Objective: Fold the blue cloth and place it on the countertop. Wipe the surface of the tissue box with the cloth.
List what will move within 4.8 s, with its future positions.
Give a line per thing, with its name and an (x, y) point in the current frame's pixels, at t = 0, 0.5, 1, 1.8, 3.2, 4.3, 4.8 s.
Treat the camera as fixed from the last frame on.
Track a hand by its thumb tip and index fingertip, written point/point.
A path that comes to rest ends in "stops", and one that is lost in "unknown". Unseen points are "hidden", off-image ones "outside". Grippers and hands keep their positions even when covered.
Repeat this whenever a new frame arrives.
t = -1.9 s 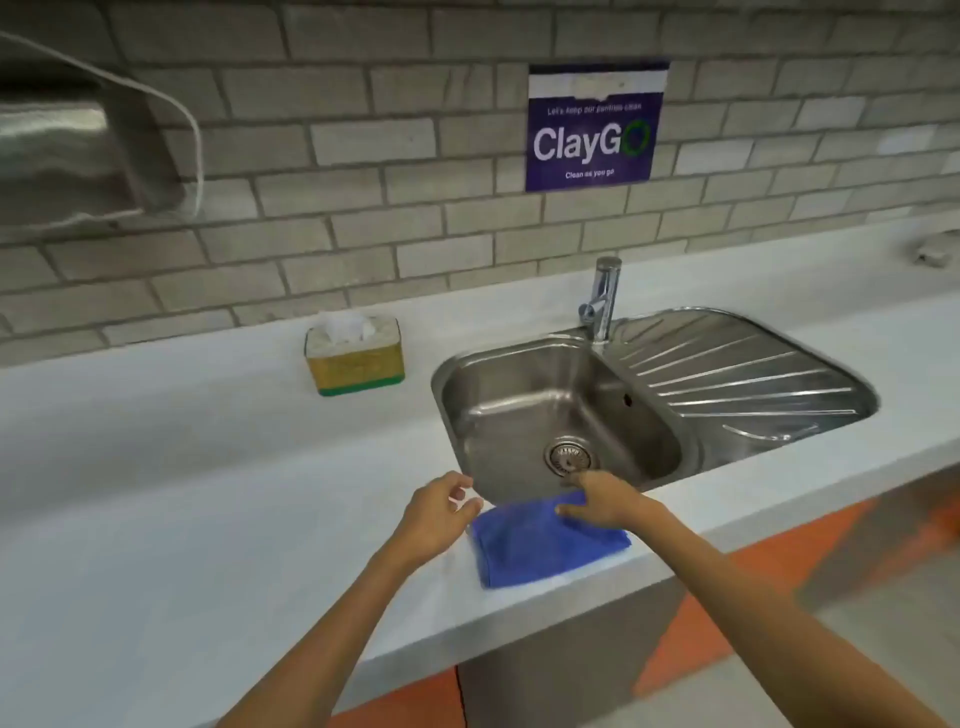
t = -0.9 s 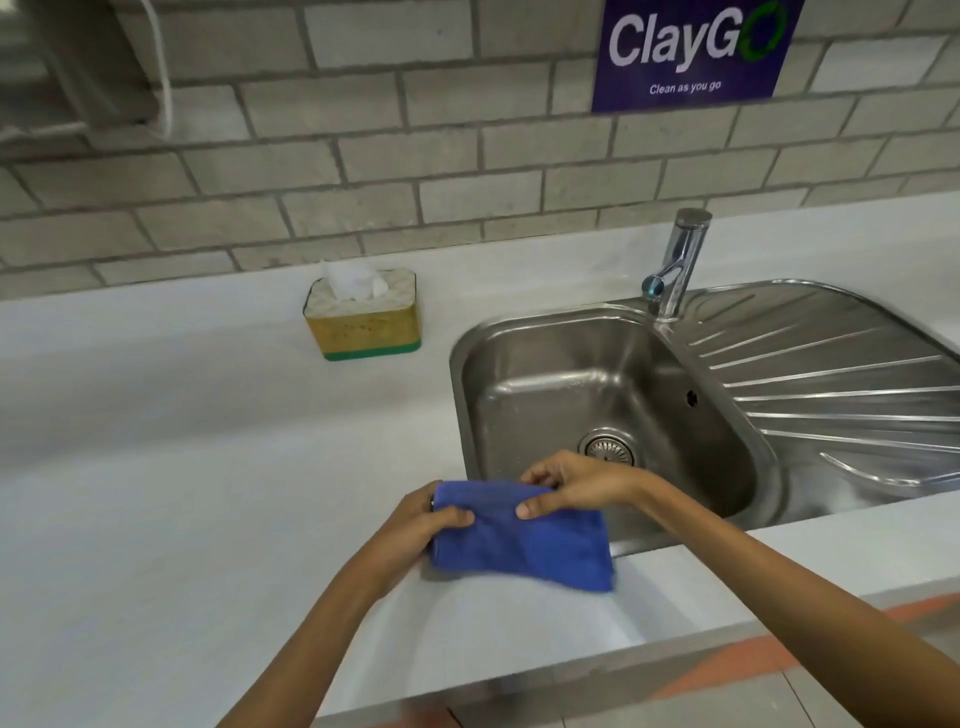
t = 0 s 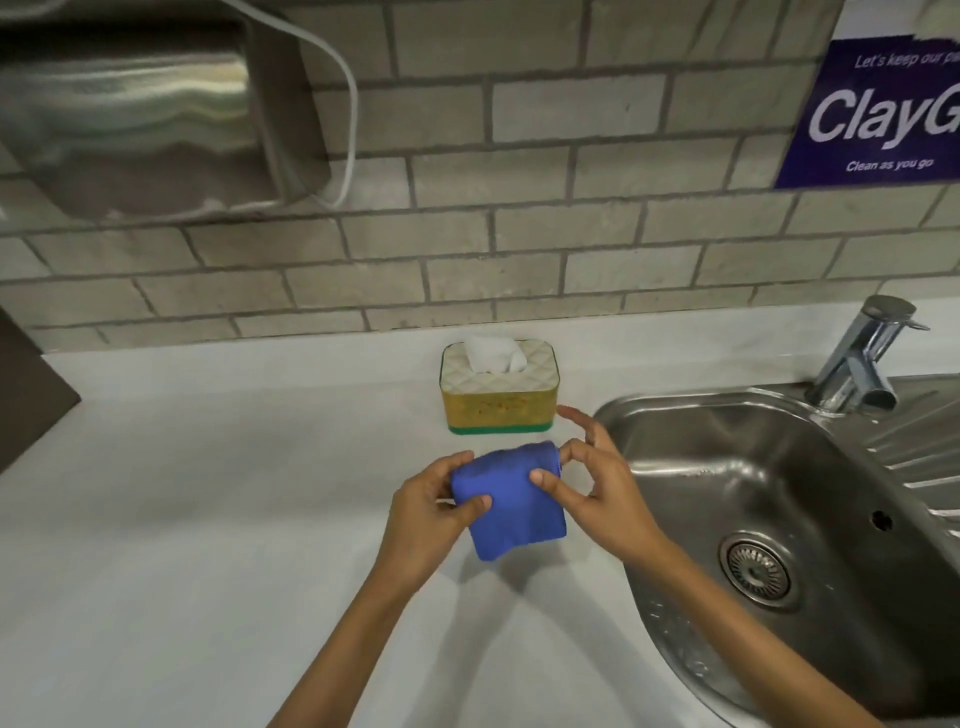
blue cloth: (510, 498) (479, 479) (432, 474) (433, 407) (423, 454) (454, 436) (474, 438)
yellow and green tissue box: (499, 387) (499, 387) (499, 387) (500, 390) (510, 467) stops
left hand: (486, 494)/(476, 451) (455, 439)/(447, 431) (424, 441)/(450, 453) (443, 391)/(438, 394) (438, 419)/(429, 439) (492, 428)/(462, 406) (507, 441)/(486, 409)
right hand: (531, 471)/(549, 479) (484, 452)/(491, 440) (520, 422)/(515, 411) (548, 405)/(553, 380) (568, 448)/(576, 411) (549, 442)/(536, 438) (542, 446)/(533, 438)

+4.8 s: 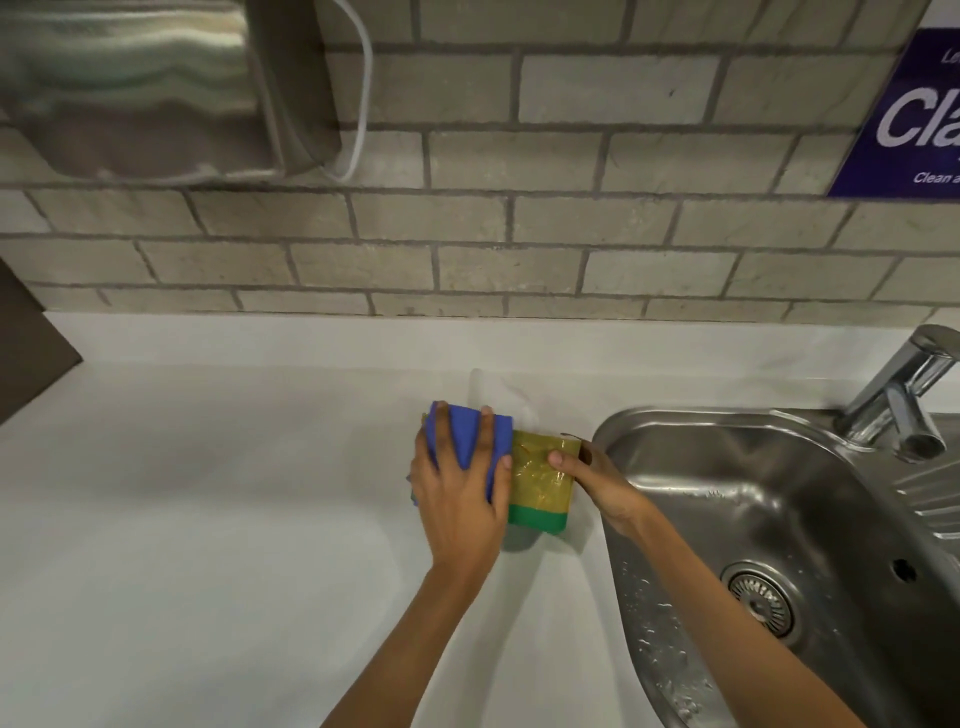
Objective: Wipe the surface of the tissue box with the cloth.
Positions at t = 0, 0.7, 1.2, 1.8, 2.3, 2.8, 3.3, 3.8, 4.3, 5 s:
blue cloth: (468, 444) (461, 444) (471, 456) (481, 472) (458, 520) (423, 499) (391, 475) (439, 499) (406, 480) (408, 459)
yellow and green tissue box: (502, 477) (499, 468) (490, 461) (490, 458) (480, 460) (485, 472) (486, 462) (498, 461) (500, 473) (501, 482)
left hand: (503, 452)/(485, 414) (485, 452)/(471, 419) (508, 460)/(491, 429) (514, 475)/(493, 434) (442, 477)/(451, 474) (433, 465)/(422, 474) (399, 440)/(398, 462) (456, 463)/(444, 473) (438, 449)/(430, 445) (427, 415)/(421, 435)
right hand: (540, 460)/(532, 448) (536, 457)/(538, 445) (531, 451)/(537, 441) (524, 472)/(547, 433) (515, 487)/(545, 450) (502, 545)/(525, 502) (577, 398)/(579, 395) (571, 424)/(558, 449) (557, 526)/(587, 451) (549, 471)/(560, 446)

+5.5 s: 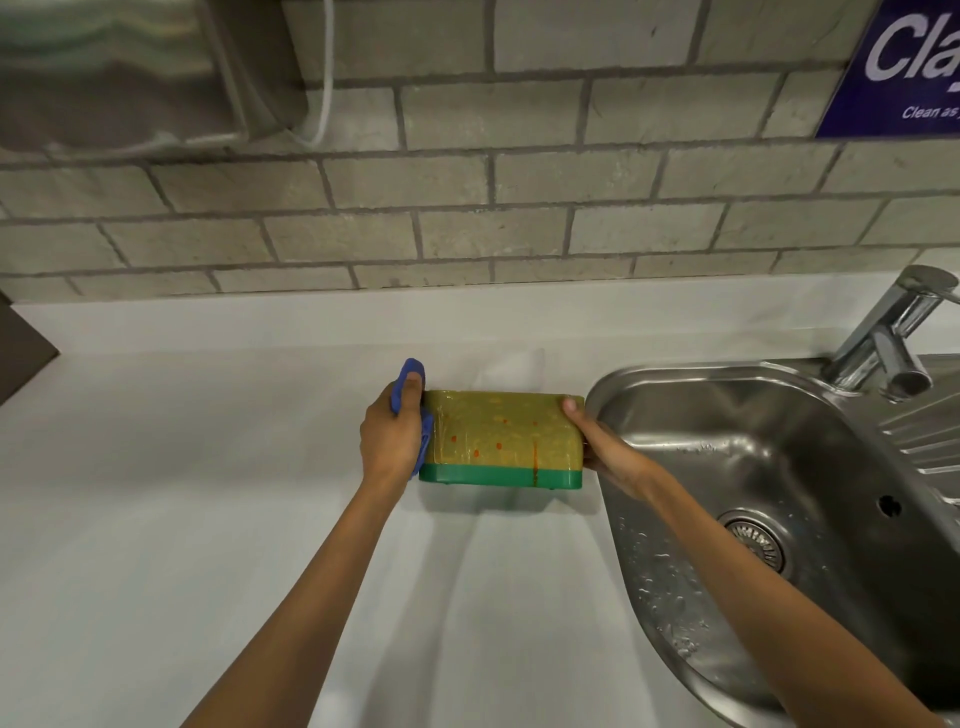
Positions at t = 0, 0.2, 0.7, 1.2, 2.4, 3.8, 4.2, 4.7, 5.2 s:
blue cloth: (414, 416) (412, 410) (438, 424) (444, 409) (469, 425) (439, 420) (452, 452) (454, 508) (474, 570)
yellow and green tissue box: (501, 440) (502, 438) (498, 433) (502, 431) (502, 427) (494, 428) (487, 429) (475, 434) (480, 444)
left hand: (409, 374)/(425, 403) (405, 377)/(422, 405) (471, 426)/(446, 397) (472, 408)/(455, 378) (501, 429)/(483, 404) (475, 415)/(439, 387) (468, 444)/(436, 413) (474, 477)/(447, 465) (475, 520)/(475, 531)
right hand: (562, 403)/(541, 417) (561, 398)/(538, 414) (550, 399)/(535, 413) (552, 399)/(540, 414) (551, 401)/(545, 411) (527, 411)/(550, 408) (540, 425)/(562, 405) (501, 462)/(544, 424) (532, 472)/(548, 441)

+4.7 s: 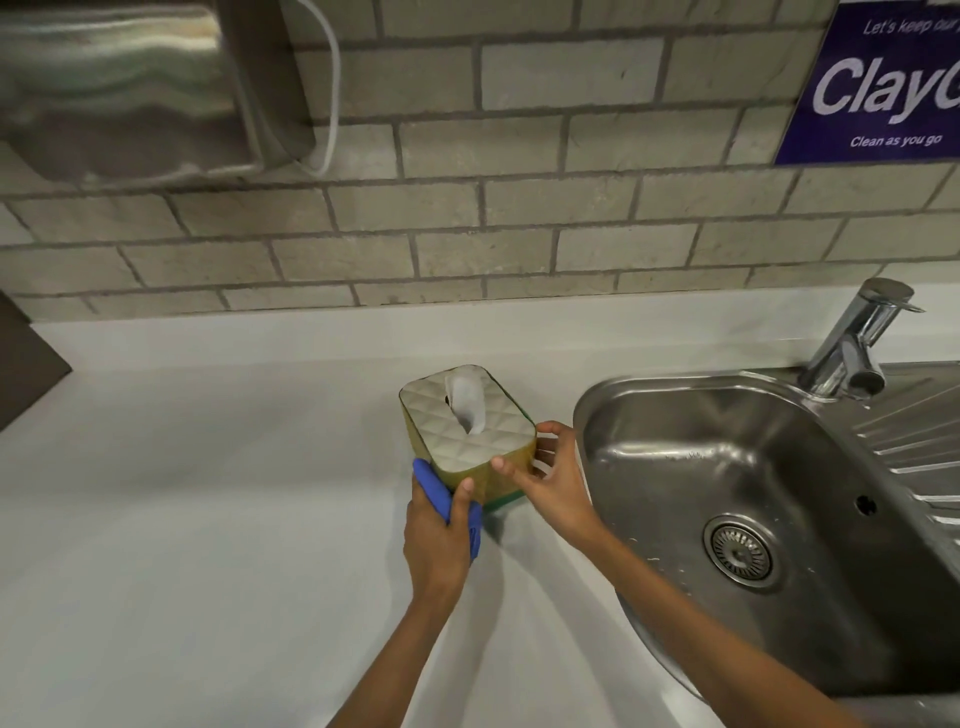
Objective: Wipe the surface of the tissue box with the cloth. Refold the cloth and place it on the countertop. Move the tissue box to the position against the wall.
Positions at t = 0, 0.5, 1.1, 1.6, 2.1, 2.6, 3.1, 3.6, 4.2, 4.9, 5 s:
blue cloth: (447, 504) (466, 557) (508, 586) (543, 602) (620, 585) (702, 647) (733, 697) outside outside stops
yellow and green tissue box: (468, 437) (473, 447) (469, 461) (469, 461) (469, 461) (469, 461) (469, 461) (469, 461) (469, 461) (471, 456) (473, 444)
left hand: (466, 475)/(441, 466) (467, 516)/(467, 526) (499, 558)/(527, 575) (508, 525)/(585, 564) (667, 644)/(609, 584) (725, 647)/(733, 641) (771, 718)/(740, 669) (661, 696)/outside (511, 594)/(528, 612) (397, 429)/(401, 429) (405, 421)/(416, 431)
right hand: (491, 461)/(531, 425) (521, 471)/(536, 443) (551, 512)/(547, 525) (554, 696)/(558, 594) (658, 582)/(641, 597) (770, 646)/(719, 625) outside/(802, 692) outside (686, 617)/(686, 586) (516, 466)/(534, 445) (519, 448)/(533, 429)

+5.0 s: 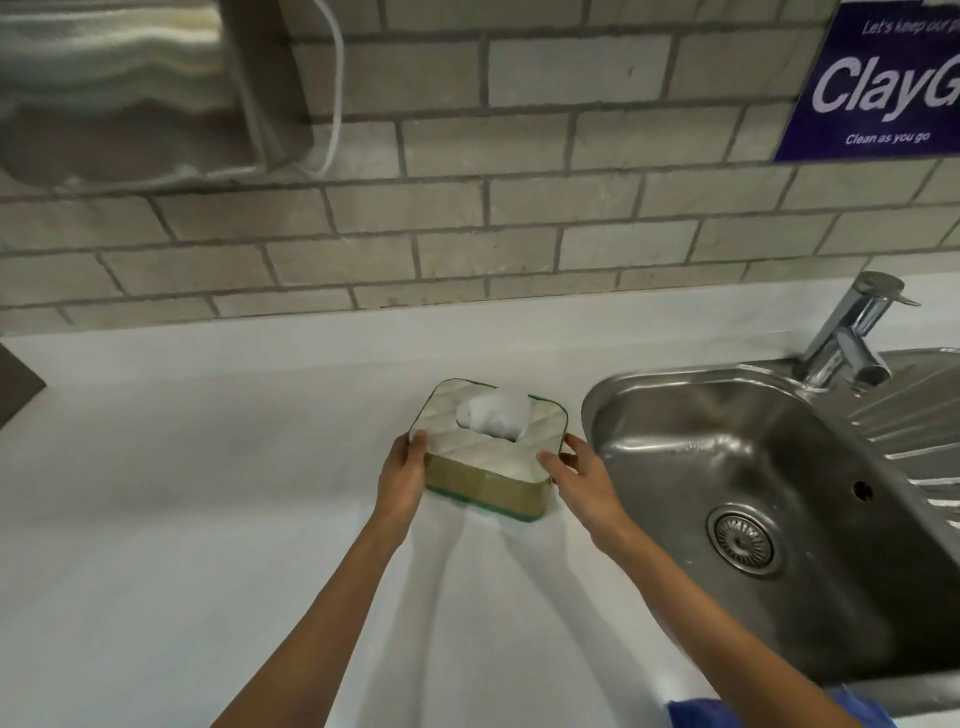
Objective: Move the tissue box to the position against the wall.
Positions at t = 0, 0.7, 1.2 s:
yellow and green tissue box: (489, 447) (490, 362) (491, 358)
left hand: (421, 428)/(431, 436) (440, 366)/(445, 365) (440, 360)/(442, 362)
right hand: (539, 450)/(549, 430) (543, 355)/(539, 341) (542, 352)/(540, 338)

